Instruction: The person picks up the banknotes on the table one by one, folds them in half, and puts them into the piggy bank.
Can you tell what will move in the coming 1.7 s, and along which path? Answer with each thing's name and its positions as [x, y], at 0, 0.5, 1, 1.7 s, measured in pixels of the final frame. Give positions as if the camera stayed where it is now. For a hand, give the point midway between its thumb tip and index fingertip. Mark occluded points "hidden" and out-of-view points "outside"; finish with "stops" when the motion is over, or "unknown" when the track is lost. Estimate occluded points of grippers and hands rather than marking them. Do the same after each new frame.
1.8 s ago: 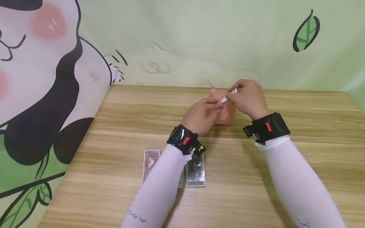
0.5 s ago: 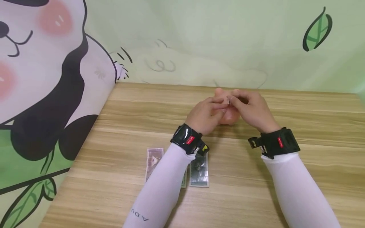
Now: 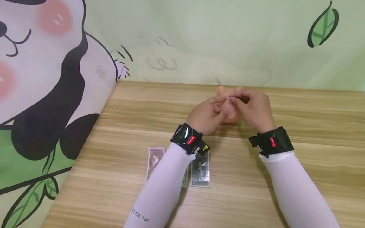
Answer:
left hand: [221, 114] [220, 114] [221, 113] [215, 107]
right hand: [225, 99] [227, 100] [232, 91] [223, 102]

